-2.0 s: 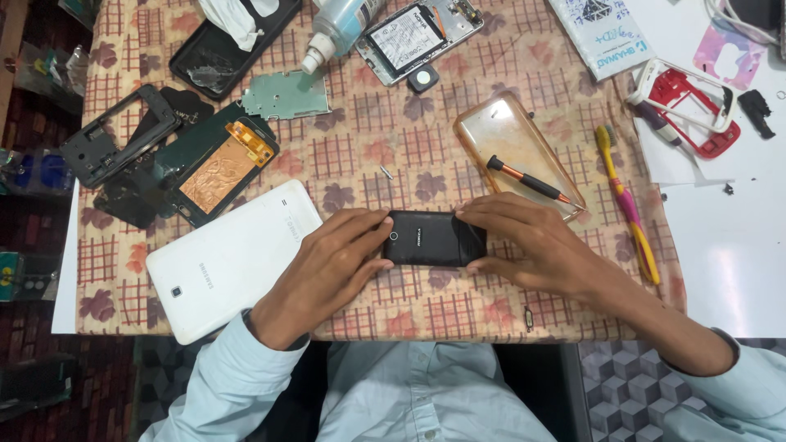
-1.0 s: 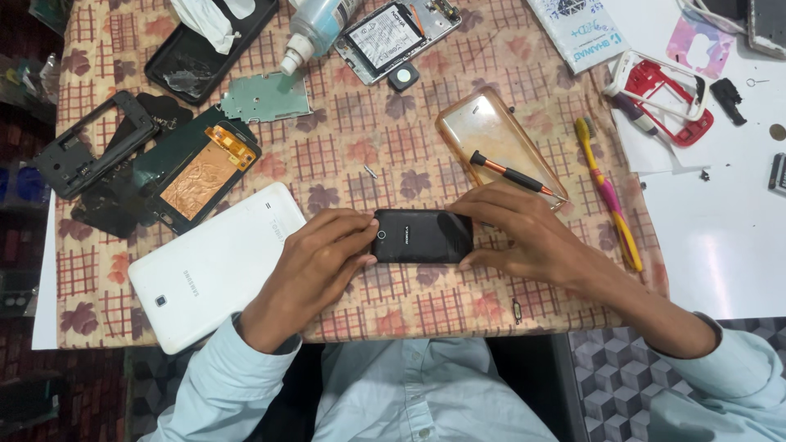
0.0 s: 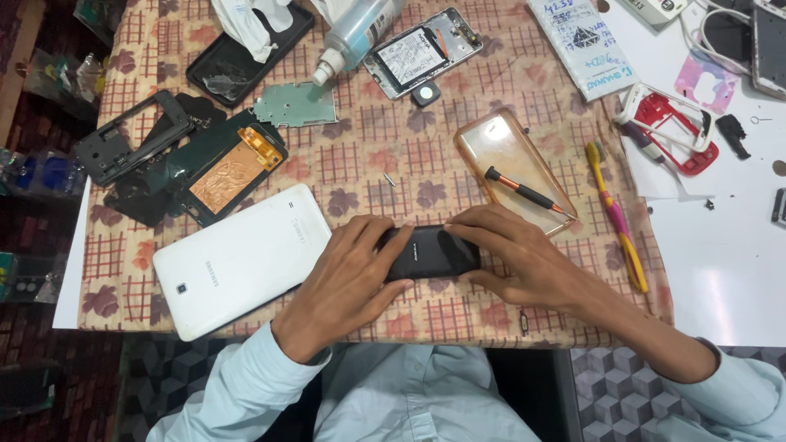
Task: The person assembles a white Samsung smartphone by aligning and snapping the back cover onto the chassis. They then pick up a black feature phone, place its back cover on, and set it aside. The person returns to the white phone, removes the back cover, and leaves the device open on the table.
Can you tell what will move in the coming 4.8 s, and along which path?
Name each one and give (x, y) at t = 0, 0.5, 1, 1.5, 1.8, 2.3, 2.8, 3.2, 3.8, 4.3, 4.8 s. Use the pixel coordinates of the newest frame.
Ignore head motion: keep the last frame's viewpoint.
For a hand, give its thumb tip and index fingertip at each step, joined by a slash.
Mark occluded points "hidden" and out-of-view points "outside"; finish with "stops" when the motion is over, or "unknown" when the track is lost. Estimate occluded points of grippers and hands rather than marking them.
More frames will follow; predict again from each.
yellowed clear phone case: (515, 173) (515, 173) (515, 173) (515, 173) (515, 173) (513, 166) (517, 161) (552, 145) (546, 146) stops
black and orange screwdriver: (529, 194) (529, 194) (529, 194) (529, 194) (529, 194) (531, 191) (540, 185) (575, 167) (566, 167) stops
small silver metal piece: (389, 179) (390, 177) hidden hidden hidden (410, 188) stops
right hand: (465, 283)/(448, 228) (407, 193)/(400, 169) (412, 199)/(403, 188) (438, 192)/(436, 183) (417, 178)/(415, 169) (509, 238)/(533, 128) (522, 220)/(535, 124) (553, 202)/(575, 107) (536, 202)/(565, 107) (519, 236)/(508, 218) (519, 237)/(509, 221)

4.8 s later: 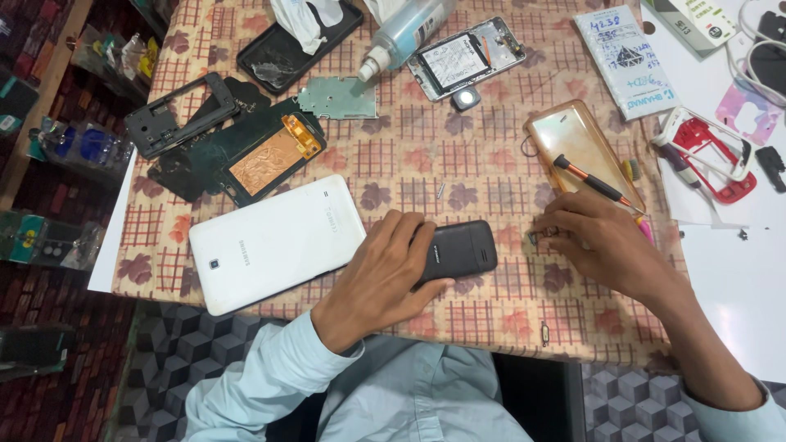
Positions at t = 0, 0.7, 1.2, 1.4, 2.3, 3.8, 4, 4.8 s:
small black phone: (450, 252) (403, 189) (378, 141) stops
white Samsung back cover: (278, 244) (278, 244) (278, 244) (278, 244) (282, 241) (277, 247) (277, 249) (263, 262)
left hand: (446, 289)/(427, 226) (397, 223)/(375, 166) (378, 174)/(351, 127) (375, 171)/(351, 122) (300, 297)/(282, 188) (302, 293)/(290, 209) (299, 289)/(286, 210) (281, 311)/(265, 218)
right hand: (545, 247)/(538, 230) (543, 245)/(537, 229) (548, 243)/(537, 226) (548, 244)/(539, 227) (547, 244)/(537, 226) (387, 278)/(353, 202) (341, 282)/(295, 196) (343, 283)/(287, 202)

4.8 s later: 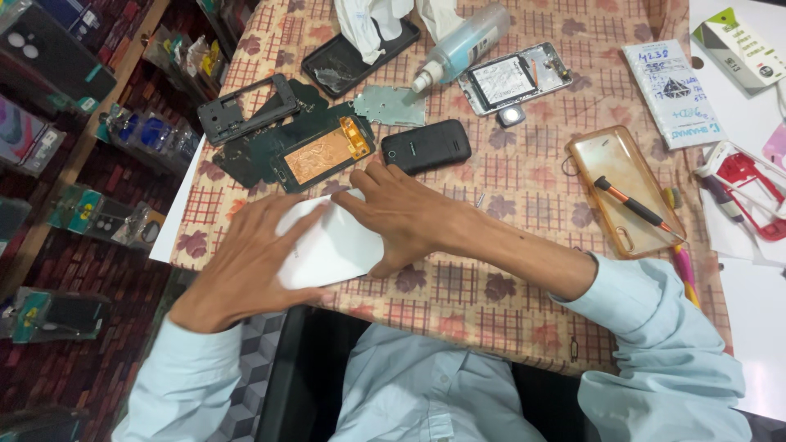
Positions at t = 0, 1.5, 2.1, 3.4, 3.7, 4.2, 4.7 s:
white Samsung back cover: (312, 246) (506, 230) (520, 215) (555, 213) (561, 210) (578, 210) (581, 210)
blue Samsung chassis with battery: hidden (475, 273) (468, 258) (468, 258) (469, 257) (474, 259) (473, 262)
left hand: (320, 296)/(318, 205) (416, 308)/(446, 188) (404, 301)/(402, 205) (406, 305)/(420, 214) (408, 308)/(424, 214) (420, 305)/(442, 212) (414, 307)/(450, 210)
right hand: (381, 276)/(339, 194) (563, 292)/(543, 194) (564, 288)/(564, 199) (586, 284)/(616, 196) (588, 279)/(621, 193) (599, 283)/(644, 198) (601, 284)/(646, 200)

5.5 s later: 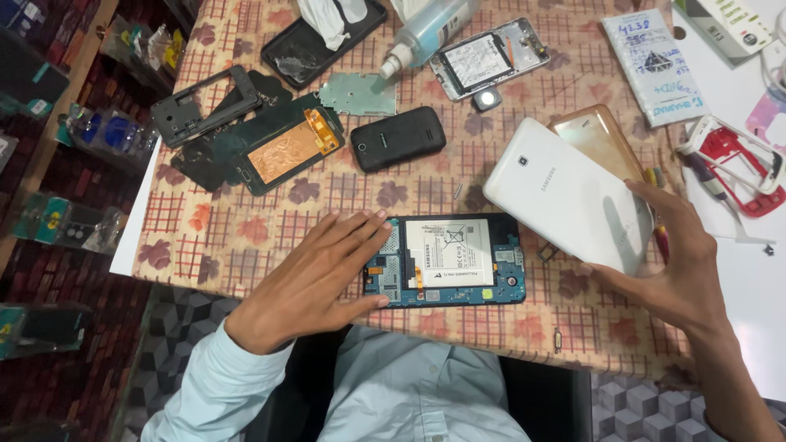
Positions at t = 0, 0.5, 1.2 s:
white Samsung back cover: (569, 199) (545, 218) (454, 255)
blue Samsung chassis with battery: (443, 260) (443, 262) (438, 306)
left hand: (382, 303)/(382, 226) (397, 307)/(387, 224) (398, 319)/(381, 208)
right hand: (594, 268)/(633, 186) (576, 291)/(607, 197) (503, 310)/(493, 224)

